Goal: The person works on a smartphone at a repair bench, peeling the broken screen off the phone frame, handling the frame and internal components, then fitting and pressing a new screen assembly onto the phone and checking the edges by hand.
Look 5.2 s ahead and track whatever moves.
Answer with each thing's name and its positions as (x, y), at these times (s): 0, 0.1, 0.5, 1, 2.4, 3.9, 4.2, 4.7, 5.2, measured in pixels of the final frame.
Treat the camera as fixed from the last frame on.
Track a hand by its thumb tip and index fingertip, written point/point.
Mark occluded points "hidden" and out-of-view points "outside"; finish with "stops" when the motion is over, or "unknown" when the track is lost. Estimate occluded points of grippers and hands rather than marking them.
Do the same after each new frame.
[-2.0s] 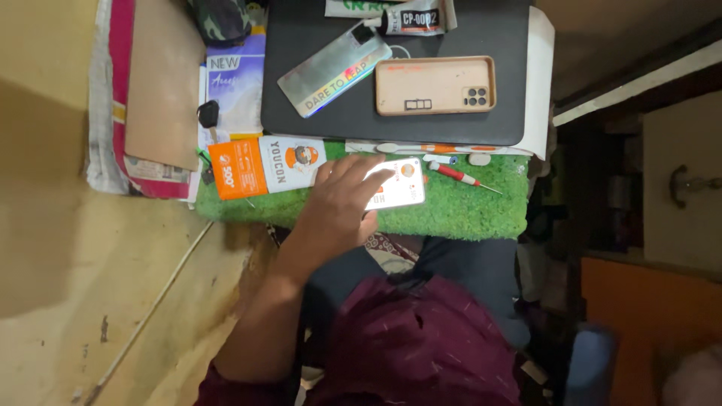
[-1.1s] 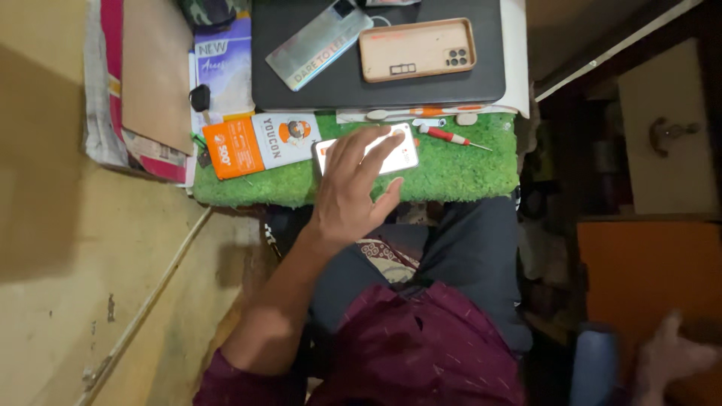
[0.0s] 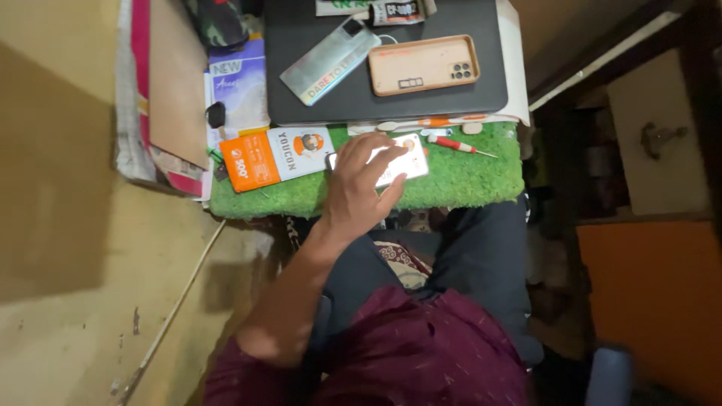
smartphone with white and orange printed screen film: (379, 162) (379, 163) (379, 161) (384, 162) (379, 164) (371, 140) (387, 133) stops
orange wooden cabinet door: (652, 302) (651, 302) (623, 324) (574, 238) stops
left hand: (402, 177)/(402, 149) (401, 178)/(401, 151) (400, 175)/(401, 152) (397, 176)/(399, 153) (356, 164)/(353, 143) (387, 166)/(357, 123) (403, 149)/(380, 114) (400, 151)/(379, 110) (406, 149)/(377, 107)
right hand: (653, 324)/(654, 326) (651, 322)/(652, 324) (640, 337)/(641, 341) (659, 355)/(659, 360) (640, 327)/(640, 333) (482, 144)/(475, 132) (444, 131)/(442, 92) (421, 136)/(419, 106) (420, 133)/(419, 107)

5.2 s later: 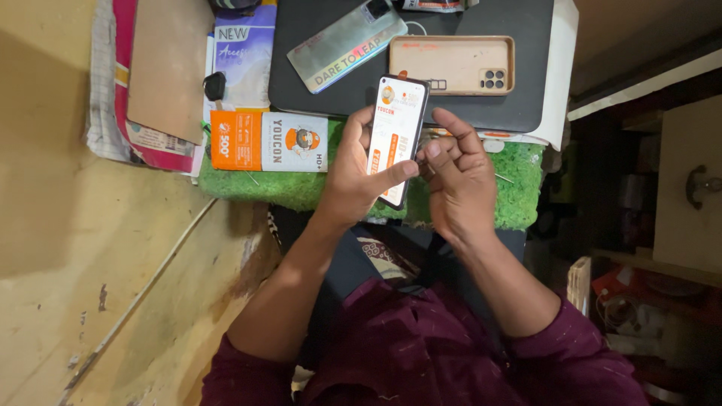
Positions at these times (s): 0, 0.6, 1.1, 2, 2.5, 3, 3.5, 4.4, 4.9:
smartphone with white and orange printed screen film: (396, 140) (399, 141) (399, 140) (396, 140) (393, 138) (402, 146) (408, 150) (401, 137) (401, 139)
left hand: (413, 164)/(390, 109) (414, 167)/(390, 108) (414, 167)/(389, 109) (413, 164)/(385, 105) (409, 164)/(384, 103) (407, 169)/(399, 111) (408, 175)/(403, 114) (420, 178)/(385, 101) (417, 180)/(384, 101)
right hand: (432, 146)/(438, 115) (450, 141)/(460, 106) (434, 142)/(436, 121) (426, 143)/(430, 131) (420, 160)/(427, 143) (424, 170)/(442, 136) (429, 148)/(457, 108) (428, 183)/(418, 175) (427, 180)/(417, 180)

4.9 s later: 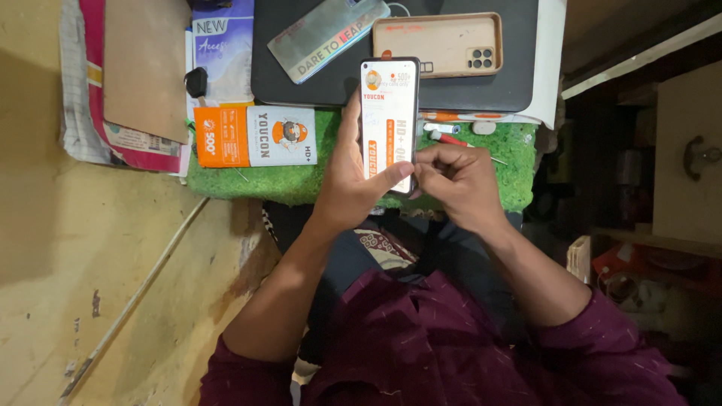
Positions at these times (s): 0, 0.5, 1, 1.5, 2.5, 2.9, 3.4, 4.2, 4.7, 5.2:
smartphone with white and orange printed screen film: (389, 125) (385, 128) (373, 128) (367, 132) (367, 132) (362, 135) (366, 134) (325, 124) (352, 130) (374, 140)
left hand: (408, 166)/(370, 87) (410, 164)/(368, 90) (397, 156)/(354, 88) (400, 152)/(361, 110) (396, 143)/(362, 112) (390, 143)/(354, 114) (406, 158)/(360, 115) (352, 155)/(332, 108) (370, 173)/(356, 105) (393, 184)/(371, 108)
right hand: (419, 166)/(409, 167) (412, 169)/(406, 172) (403, 181)/(390, 168) (406, 188)/(396, 163) (384, 193)/(398, 155) (385, 193)/(394, 155) (391, 194)/(400, 160) (445, 149)/(456, 125) (429, 148)/(432, 132) (407, 159)/(407, 137)

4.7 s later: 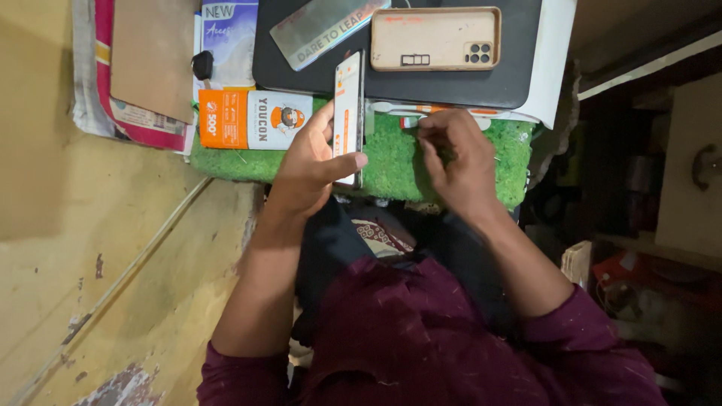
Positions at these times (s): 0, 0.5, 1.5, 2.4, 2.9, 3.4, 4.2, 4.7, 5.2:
smartphone with white and orange printed screen film: (349, 120) (370, 130) (375, 133) (374, 134) (372, 140) (383, 146) stops
left hand: (362, 162)/(356, 95) (384, 174)/(370, 99) (390, 178)/(369, 101) (390, 181)/(363, 102) (383, 188)/(358, 107) (391, 194)/(361, 106) (392, 193)/(368, 102) stops
right hand: (425, 142)/(428, 125) (402, 151)/(404, 129) (394, 164)/(418, 122) (394, 168)/(411, 123) (418, 139)/(416, 103) (418, 131)/(416, 89) (419, 127)/(415, 90) (414, 133)/(412, 88) (424, 121)/(418, 94)

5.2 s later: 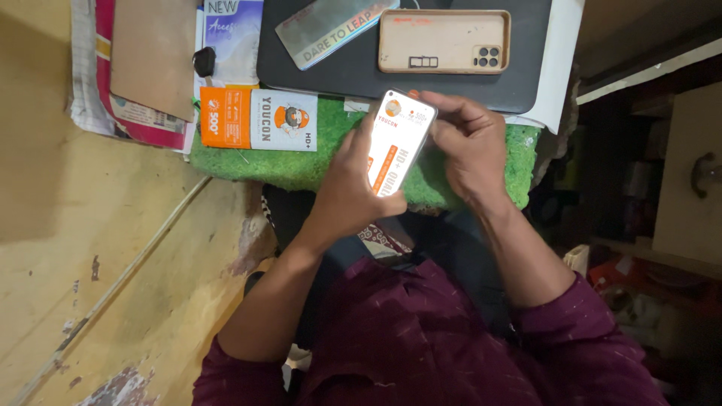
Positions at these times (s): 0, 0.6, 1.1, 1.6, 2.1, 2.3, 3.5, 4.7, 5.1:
smartphone with white and orange printed screen film: (395, 148) (399, 144) (401, 148) (399, 152) (399, 149) (397, 155) (410, 124) (431, 146) (426, 137)
left hand: (401, 193)/(379, 103) (393, 199)/(384, 103) (384, 203)/(397, 105) (363, 204)/(418, 109) (364, 197)/(420, 103) (362, 199)/(412, 113) (440, 183)/(395, 53) (438, 219)/(449, 91) (425, 212)/(460, 95)
right hand: (432, 124)/(426, 96) (451, 109)/(443, 103) (455, 116)/(445, 93) (452, 115)/(438, 104) (456, 107)/(440, 106) (455, 114)/(434, 114) (460, 157)/(445, 134) (441, 113)/(418, 65) (435, 97)/(424, 61)

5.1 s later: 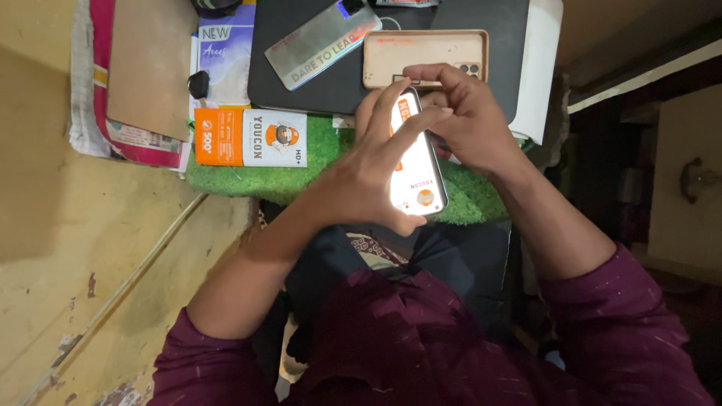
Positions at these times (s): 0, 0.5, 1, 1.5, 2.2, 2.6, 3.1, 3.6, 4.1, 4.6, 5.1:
smartphone with white and orange printed screen film: (413, 152) (409, 119) (402, 94) (358, 83) (314, 146) (338, 160) (340, 152) (326, 149) stops
black phone frame with silver rim: hidden hidden (437, 100) (419, 95) (429, 89) (436, 83) (432, 83) (411, 97) (417, 88) (409, 115) (410, 147)
left hand: (415, 225)/(442, 112) (414, 194)/(433, 68) (413, 166)/(427, 68) (372, 138)/(366, 35) (264, 171)/(332, 92) (280, 136)/(322, 123) (312, 134)/(298, 130) (376, 150)/(369, 124) (283, 93)/(376, 71) (383, 156)/(379, 77) (393, 211)/(362, 107)
right hand: (420, 114)/(410, 80) (424, 122)/(424, 91) (438, 114)/(423, 84) (435, 112)/(421, 73) (446, 106)/(432, 70) (458, 100)/(455, 55) (462, 85)/(455, 53) (451, 97)/(440, 60) (457, 83)/(439, 47) (450, 108)/(428, 67) (451, 143)/(437, 89)

